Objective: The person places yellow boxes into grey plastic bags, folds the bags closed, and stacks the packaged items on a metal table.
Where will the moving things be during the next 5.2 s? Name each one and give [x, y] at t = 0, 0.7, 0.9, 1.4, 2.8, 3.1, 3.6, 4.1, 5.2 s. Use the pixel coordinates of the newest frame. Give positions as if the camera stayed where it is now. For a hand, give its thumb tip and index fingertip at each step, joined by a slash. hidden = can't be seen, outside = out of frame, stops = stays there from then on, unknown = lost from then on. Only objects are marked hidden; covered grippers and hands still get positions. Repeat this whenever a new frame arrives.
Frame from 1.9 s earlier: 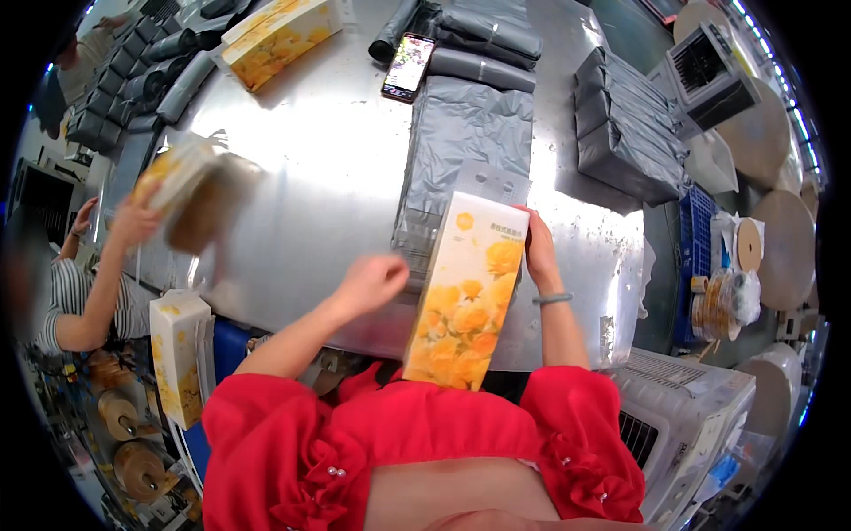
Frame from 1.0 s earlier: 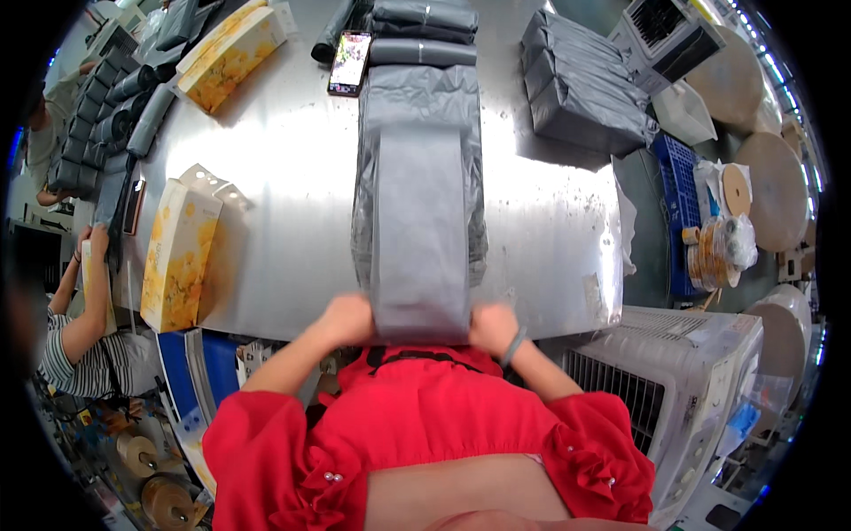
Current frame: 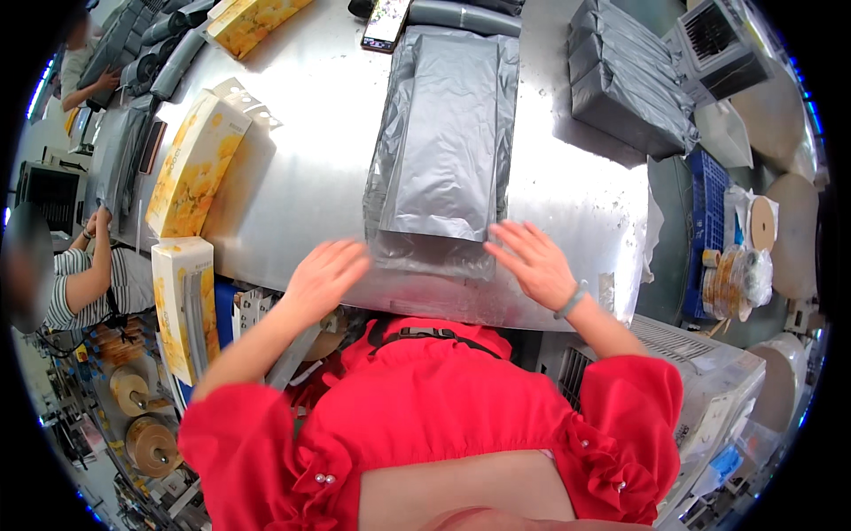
yellow floral box: [186, 312] [186, 312] [186, 312] [186, 312] [444, 260] [435, 255] hidden hidden hidden
grey plastic bag: [445, 139] [468, 104] [461, 88] [612, 136] [627, 127] stops
grey plastic bag: hidden hidden hidden [433, 113] [448, 102] [452, 101] [441, 179] [451, 140] [453, 100]
left hand: [344, 282]/[354, 269] [417, 160]/[405, 142] [434, 141]/[421, 114] [348, 179]/[336, 159] [410, 151]/[415, 143] [395, 171]/[394, 164] [378, 276]/[373, 271] [488, 265]/[484, 257] [399, 155]/[398, 157]
right hand: [516, 261]/[498, 240] [511, 175]/[514, 175] [519, 134]/[505, 134] [659, 155]/[660, 119] [500, 179]/[502, 168] [492, 192]/[499, 181] [476, 296]/[484, 295] [491, 272]/[487, 262] [488, 172]/[494, 182]

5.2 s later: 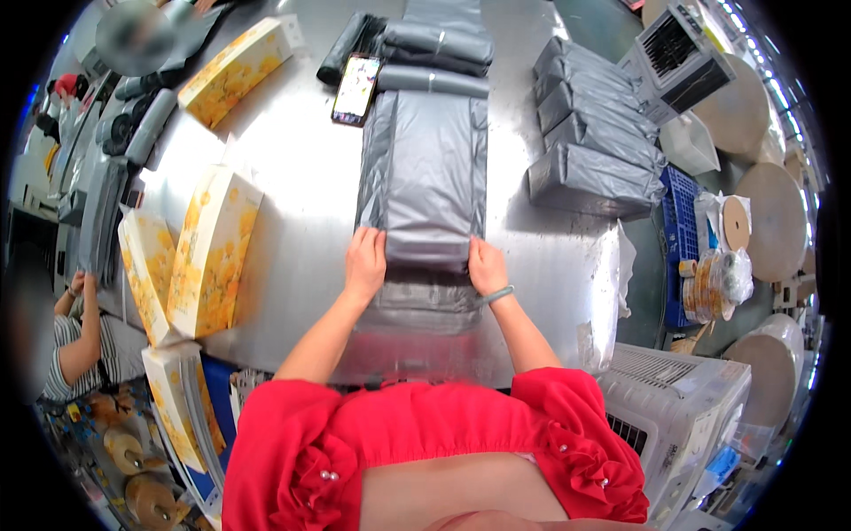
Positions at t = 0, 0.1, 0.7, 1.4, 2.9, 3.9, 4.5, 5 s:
yellow floral box: [213, 250] [213, 250] [213, 250] [232, 269] hidden hidden hidden hidden
grey plastic bag: [428, 183] [430, 181] [590, 217] [583, 153] stops
grey plastic bag: hidden hidden [422, 196] [422, 196] [423, 263] [417, 205] [420, 203] [418, 161]
left hand: [380, 235]/[379, 236] [374, 218]/[372, 206] [429, 281]/[422, 260] [261, 246]/[233, 201] [378, 363]/[375, 356] [428, 356]/[431, 345] [368, 304]/[370, 300] [376, 200]/[362, 185]
right hand: [464, 242]/[470, 249] [470, 229]/[482, 222] [627, 240]/[627, 196] [488, 206]/[486, 189] [472, 328]/[477, 321] [477, 320]/[468, 317] [486, 296]/[476, 293] [470, 187]/[472, 182]

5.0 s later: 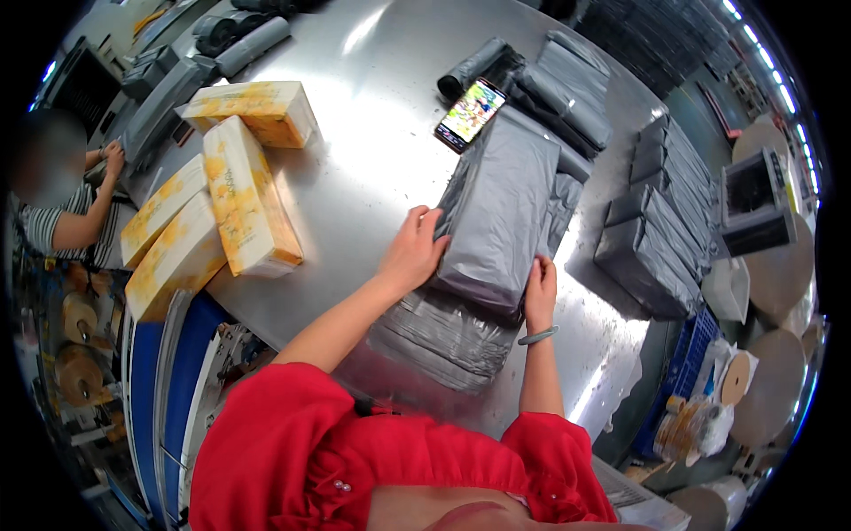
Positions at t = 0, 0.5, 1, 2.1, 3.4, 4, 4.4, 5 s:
yellow floral box: [250, 195] [250, 195] [296, 227] [431, 354] hidden hidden hidden hidden
grey plastic bag: [499, 215] [630, 307] [643, 320] stops
grey plastic bag: hidden [481, 254] [481, 254] [501, 233] [477, 286] [496, 249] [548, 245] [636, 283]
left hand: [443, 235]/[437, 213] [402, 248]/[402, 213] [280, 275]/[264, 225] [427, 278]/[429, 272] [319, 369]/[334, 364] [432, 278]/[423, 284] [490, 308]/[499, 269] [243, 245]/[228, 215]
right hand: [533, 263]/[536, 258] [664, 351]/[687, 312] [581, 328]/[601, 306] [506, 328]/[509, 327] [495, 410]/[484, 390] [507, 316]/[504, 329] [559, 322]/[547, 292] [638, 321]/[661, 306]

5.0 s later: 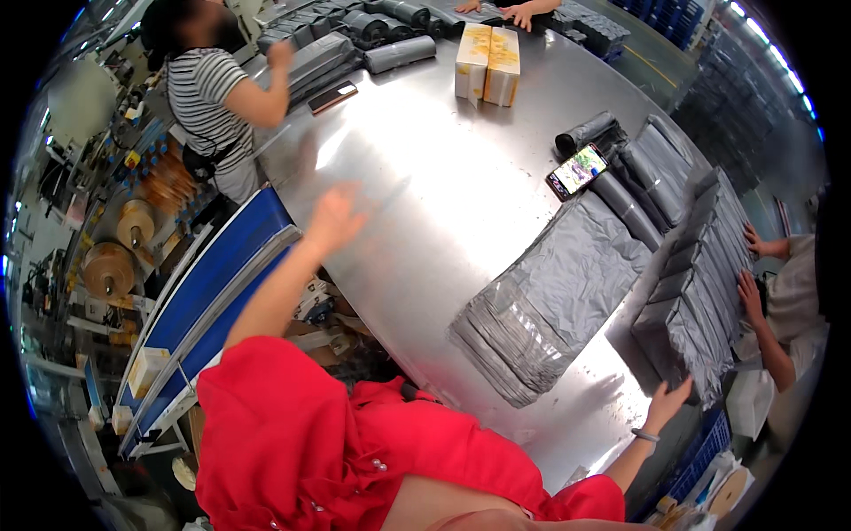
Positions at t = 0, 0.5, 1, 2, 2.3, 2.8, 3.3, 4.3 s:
yellow floral box: [148, 372] [148, 372] [148, 372] [341, 180] [501, 208] [502, 372] [502, 361] hidden
grey plastic bag: [556, 292] [556, 292] [556, 292] [556, 292] [556, 292] [582, 265] [587, 271] [549, 293]
left hand: [363, 216]/[359, 186] [371, 230]/[379, 209] [298, 226]/[294, 213] [311, 208]/[309, 163] [467, 207]/[480, 201] [526, 293]/[525, 290] [522, 297]/[521, 291] [521, 412]/[523, 401]
right hand: [669, 384]/[691, 373] [575, 426]/[592, 422] [578, 423]/[591, 428] [588, 420]/[598, 418] [610, 348]/[616, 334] [570, 347]/[578, 336] [568, 348]/[570, 348] [513, 407]/[517, 400]

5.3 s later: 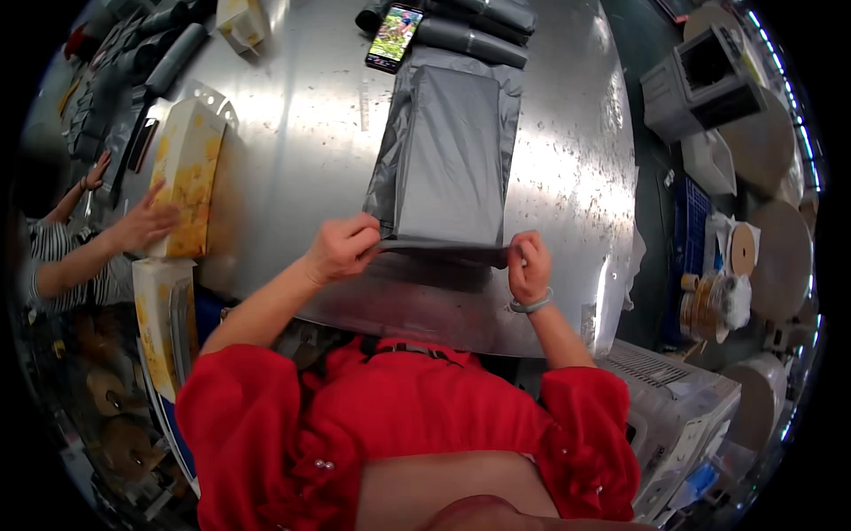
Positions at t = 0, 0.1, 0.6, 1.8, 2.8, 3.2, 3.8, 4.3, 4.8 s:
yellow floral box: [166, 325] [166, 325] [166, 325] [438, 270] hidden hidden hidden hidden hidden
grey plastic bag: [449, 159] [458, 143] [458, 123] [621, 176] stops
grey plastic bag: hidden hidden hidden [455, 119] [442, 178] [443, 171] [444, 161] [452, 132] [583, 202]
left hand: [379, 245]/[372, 242] [400, 200]/[390, 204] [434, 161]/[424, 142] [386, 212]/[392, 195] [370, 288]/[357, 288] [472, 301]/[471, 290] [362, 281]/[376, 275] [397, 176]/[392, 176] [457, 234]/[475, 203]
right hand: [511, 246]/[510, 249] [509, 216]/[506, 229] [514, 158]/[499, 154] [508, 190]/[497, 186] [474, 300]/[480, 305] [476, 302]/[471, 290] [486, 282]/[469, 272] [488, 189]/[493, 200] [593, 268]/[588, 231]

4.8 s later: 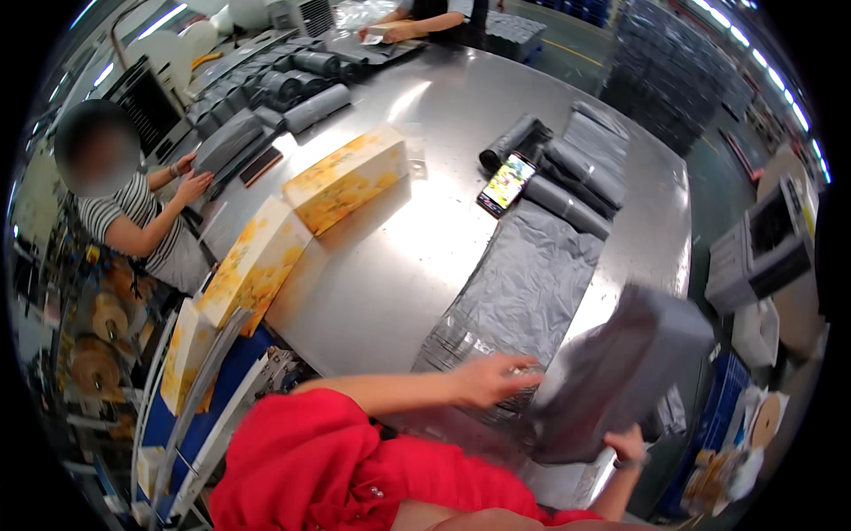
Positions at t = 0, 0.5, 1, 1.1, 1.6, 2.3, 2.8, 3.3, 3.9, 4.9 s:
yellow floral box: [346, 179] [360, 158] [398, 337] [454, 392] [454, 403] hidden hidden hidden hidden hidden
grey plastic bag: [618, 374] [638, 397] stops
grey plastic bag: [519, 299] [519, 299] [519, 299] [519, 299] [536, 278] [500, 329] [517, 319] [517, 323] [537, 295] [645, 363]
left hand: [505, 377]/[530, 357] [358, 182]/[356, 140] [436, 323]/[450, 312] [431, 370]/[439, 359] [494, 306]/[498, 302] [421, 397]/[418, 390] [499, 439]/[501, 433] [393, 393]/[408, 387] [479, 313]/[470, 314] [411, 292]/[399, 257]
right hand: [607, 433]/[615, 400] [629, 415]/[657, 387] [573, 313]/[576, 300] [560, 337]/[553, 327] [550, 360]/[553, 357] [495, 431]/[501, 434] [505, 433]/[500, 424] [514, 430]/[503, 416] [543, 354]/[539, 368] [672, 393]/[687, 359]

